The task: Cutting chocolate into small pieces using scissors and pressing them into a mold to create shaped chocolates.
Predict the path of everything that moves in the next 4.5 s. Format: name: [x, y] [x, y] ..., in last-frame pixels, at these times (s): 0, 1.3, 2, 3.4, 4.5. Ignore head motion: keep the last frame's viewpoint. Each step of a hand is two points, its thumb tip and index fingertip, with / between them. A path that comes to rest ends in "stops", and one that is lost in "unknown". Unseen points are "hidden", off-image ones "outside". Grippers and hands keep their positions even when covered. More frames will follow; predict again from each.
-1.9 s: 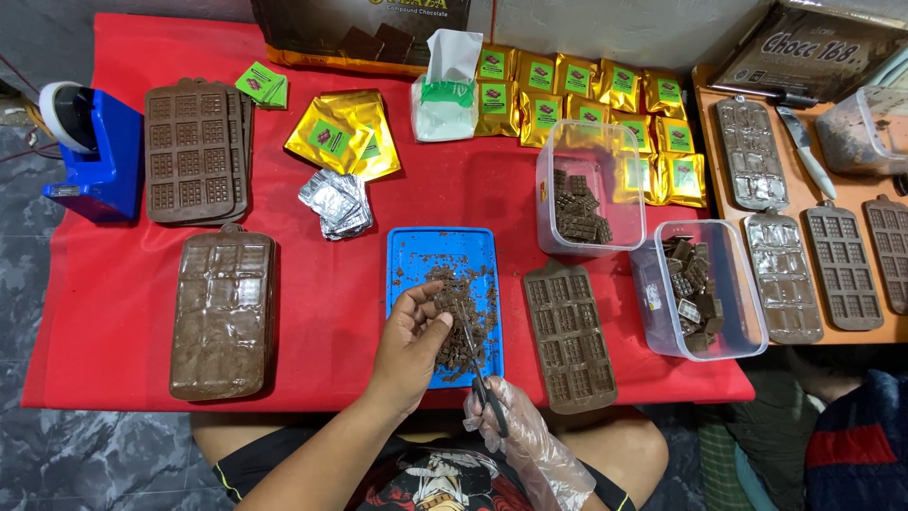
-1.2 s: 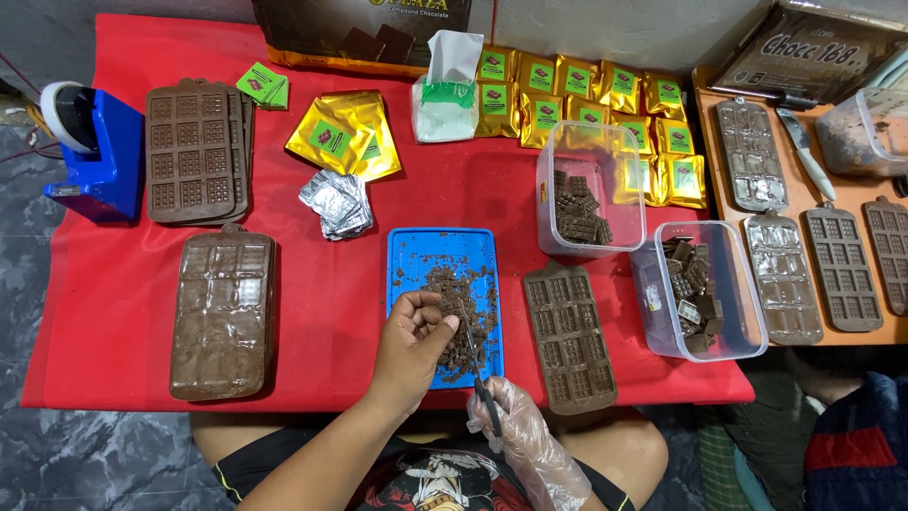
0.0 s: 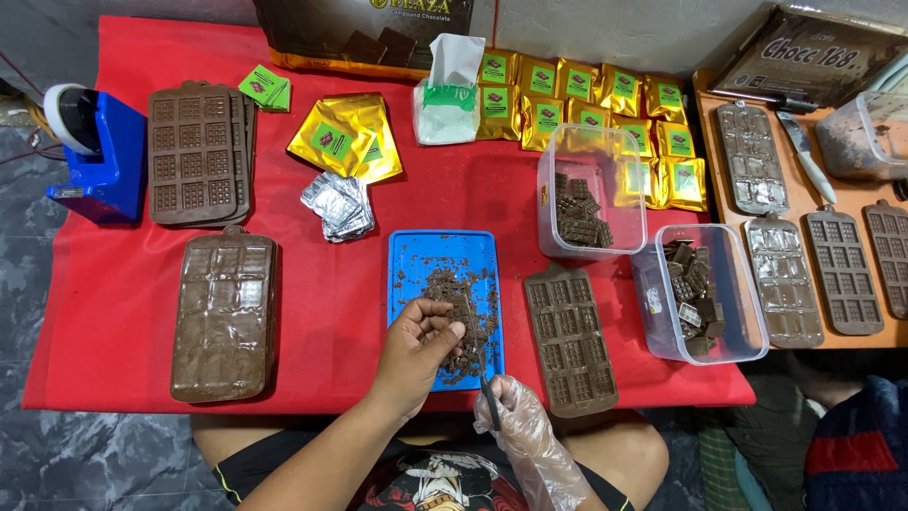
black-handled scissors: [482, 378] [476, 374] [473, 371] [477, 378] [516, 323]
small chocolate piece: [448, 321] [445, 313] [443, 310] [440, 319] [420, 315]
left hand: [459, 328]/[450, 314] [443, 321]/[454, 295] [446, 319]/[449, 294] [446, 323]/[438, 310] [427, 318]/[421, 304]
right hand: [480, 408]/[495, 407] [475, 401]/[480, 397] [474, 404]/[487, 404] [478, 400]/[489, 407] [541, 350]/[555, 341]

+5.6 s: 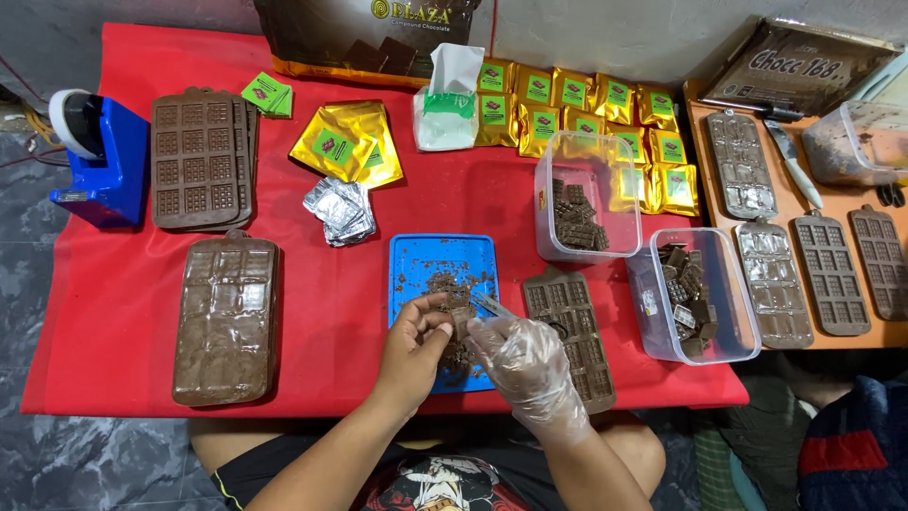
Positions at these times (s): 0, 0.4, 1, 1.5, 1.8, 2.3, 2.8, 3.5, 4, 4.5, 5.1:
black-handled scissors: [502, 312] [502, 312] [502, 312] [526, 327] [529, 333] [511, 332] [512, 334] [520, 336] [522, 342] [527, 335] [526, 329]
small chocolate piece: [460, 321] [626, 228] hidden hidden hidden hidden hidden hidden hidden hidden hidden
left hand: [446, 329]/[444, 297] [429, 325]/[428, 301] [414, 305]/[431, 315] [435, 328]/[439, 309] [441, 342]/[448, 314] [460, 361]/[484, 325] [447, 357]/[472, 316] [435, 344]/[440, 294] [444, 346]/[450, 293] [445, 358]/[457, 302] [445, 361]/[457, 303]
right hand: [470, 327]/[474, 329] [637, 240]/[646, 240] [608, 267]/[611, 262] [541, 353]/[555, 334] [546, 354]/[560, 336] [514, 360]/[549, 330] [512, 367]/[544, 334] [522, 372]/[556, 337] [513, 372]/[535, 334] [510, 357]/[535, 325] [518, 356]/[544, 325]

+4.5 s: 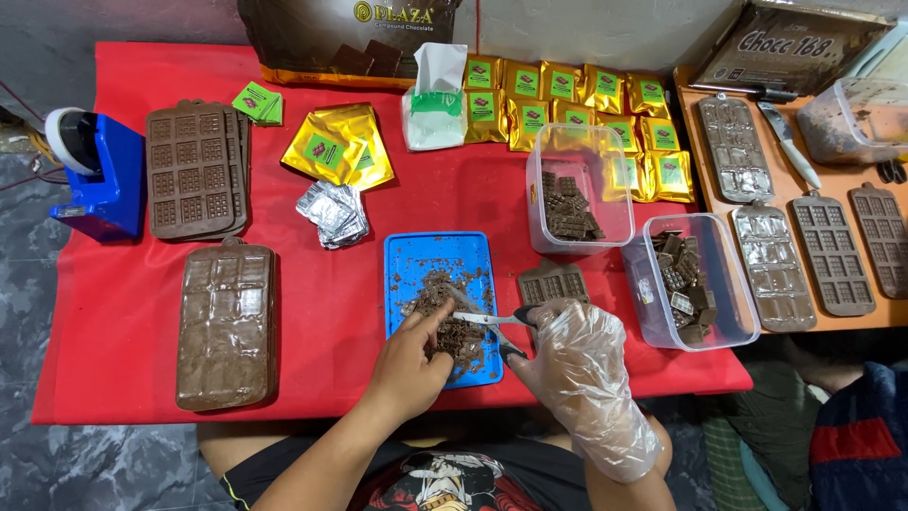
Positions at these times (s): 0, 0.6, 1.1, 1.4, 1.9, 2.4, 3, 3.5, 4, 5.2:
black-handled scissors: [495, 322] [498, 319] [499, 324] [505, 318] [535, 318] [620, 336] [616, 334] [603, 342] [567, 341] [506, 330]
brown silicone chocolate mold: [553, 291] [553, 291] [553, 291] [553, 291] [553, 291] [553, 291] [599, 349] [556, 362] [446, 341] [403, 346]
left hand: [439, 354]/[451, 298] [440, 358]/[450, 299] [439, 356]/[443, 304] [446, 348]/[444, 307] [445, 331]/[453, 296] [558, 384]/[531, 326] [560, 347]/[553, 327] [534, 338]/[541, 319] [435, 315]/[434, 293] [399, 326]/[406, 288]
right hand: [505, 351]/[527, 318] [513, 350]/[537, 317] [512, 355]/[533, 322] [519, 348]/[543, 319] [545, 356]/[576, 331] [593, 357]/[616, 347] [592, 354]/[602, 337] [586, 358]/[587, 343] [557, 360]/[568, 350] [529, 338]/[501, 303]

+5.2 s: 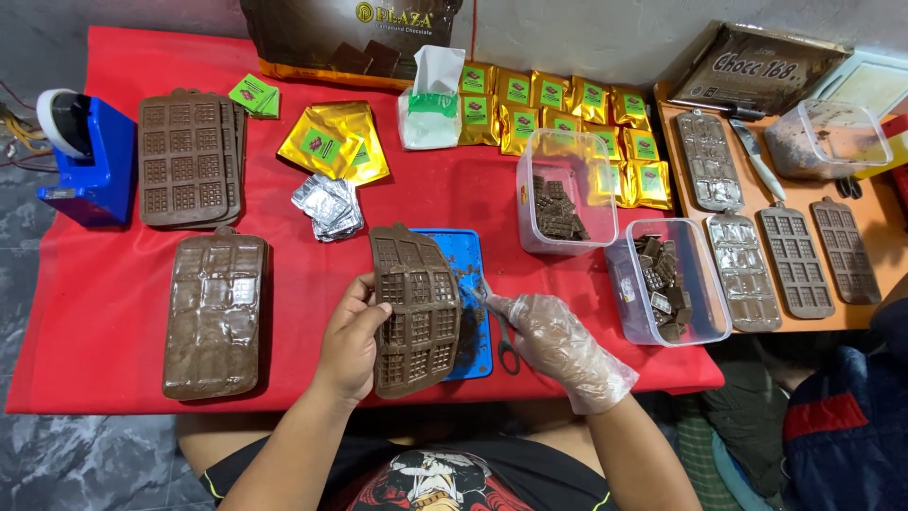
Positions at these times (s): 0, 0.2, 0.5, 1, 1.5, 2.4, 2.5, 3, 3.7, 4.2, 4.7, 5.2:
black-handled scissors: [497, 321] [498, 323] [510, 315] [544, 299] [537, 287] [491, 248] [488, 250] [483, 257] [476, 257] [469, 259] [465, 261] [446, 267]
brown silicone chocolate mold: [417, 311] [415, 313] [411, 305] [414, 298] [418, 297] [428, 293] [427, 293] [420, 295] [417, 302] [415, 305] stops
left hand: [394, 315]/[401, 278] [390, 321]/[394, 279] [386, 320]/[389, 276] [396, 313]/[407, 267] [404, 305]/[422, 268] [415, 318]/[441, 279] [416, 319]/[441, 281] [412, 318]/[438, 277] [419, 320]/[442, 273] [422, 319]/[449, 278] stops
right hand: [517, 332]/[490, 298] [520, 330]/[485, 290] [518, 322]/[504, 283] [532, 293]/[510, 289] [533, 301]/[510, 304] [491, 250]/[487, 230] [489, 253]/[484, 238] [489, 259]/[482, 247] [484, 259]/[476, 242] [473, 260]/[469, 245] [471, 264]/[465, 248] [456, 272]/[447, 252]

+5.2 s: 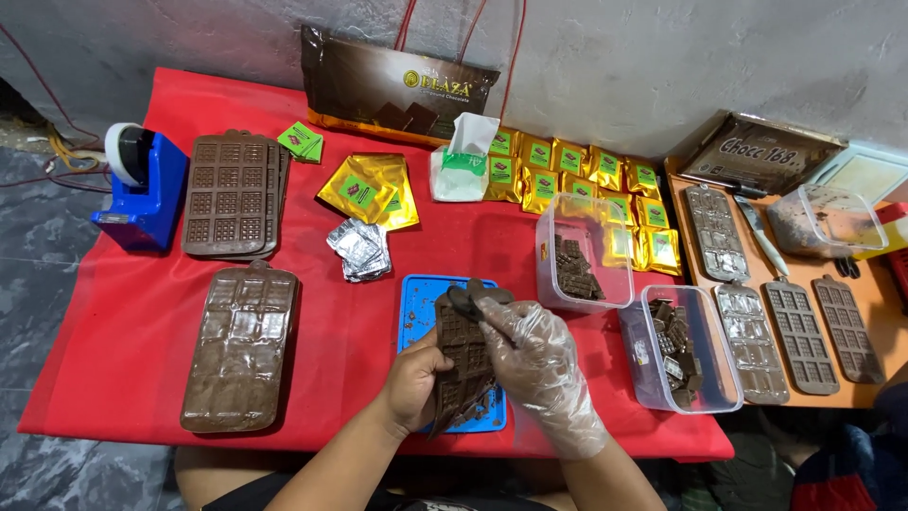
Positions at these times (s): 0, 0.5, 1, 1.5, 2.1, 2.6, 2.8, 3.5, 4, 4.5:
black-handled scissors: [480, 315] [473, 317] [472, 317] [532, 298] [512, 309] [531, 307] [531, 307] [515, 305] [510, 316] [511, 322]
left hand: [450, 363]/[472, 325] [450, 361]/[464, 309] [449, 361]/[468, 312] [442, 358]/[461, 308] [437, 357]/[458, 317] [428, 353]/[451, 312] [426, 351]/[450, 313] [435, 334]/[465, 321] [433, 325]/[464, 318] [432, 324]/[463, 320]
right hand: [487, 321]/[482, 301] [480, 322]/[475, 303] [477, 321]/[472, 302] [529, 302]/[528, 282] [513, 314]/[512, 293] [530, 310]/[528, 300] [529, 309]/[527, 299] [515, 306]/[516, 298] [519, 320]/[516, 310] [519, 324]/[515, 315]

